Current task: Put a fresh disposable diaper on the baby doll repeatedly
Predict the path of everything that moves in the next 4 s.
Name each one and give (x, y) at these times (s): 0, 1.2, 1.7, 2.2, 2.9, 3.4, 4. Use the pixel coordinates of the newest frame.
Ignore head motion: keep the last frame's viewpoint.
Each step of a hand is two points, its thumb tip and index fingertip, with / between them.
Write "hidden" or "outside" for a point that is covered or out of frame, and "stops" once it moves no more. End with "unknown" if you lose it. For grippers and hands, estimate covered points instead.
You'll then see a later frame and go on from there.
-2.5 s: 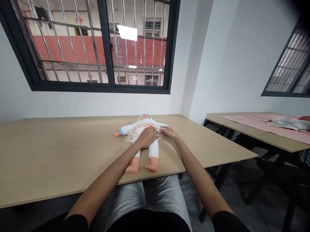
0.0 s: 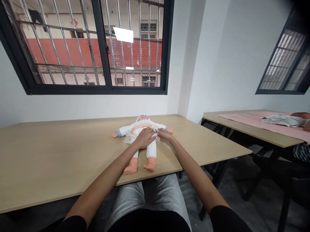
left hand: (156, 136)/(157, 134) (156, 136)/(158, 134) (156, 136)/(159, 135) (156, 136)/(159, 132) (156, 136)/(157, 128) (156, 136)/(154, 132) (155, 130)/(154, 132)

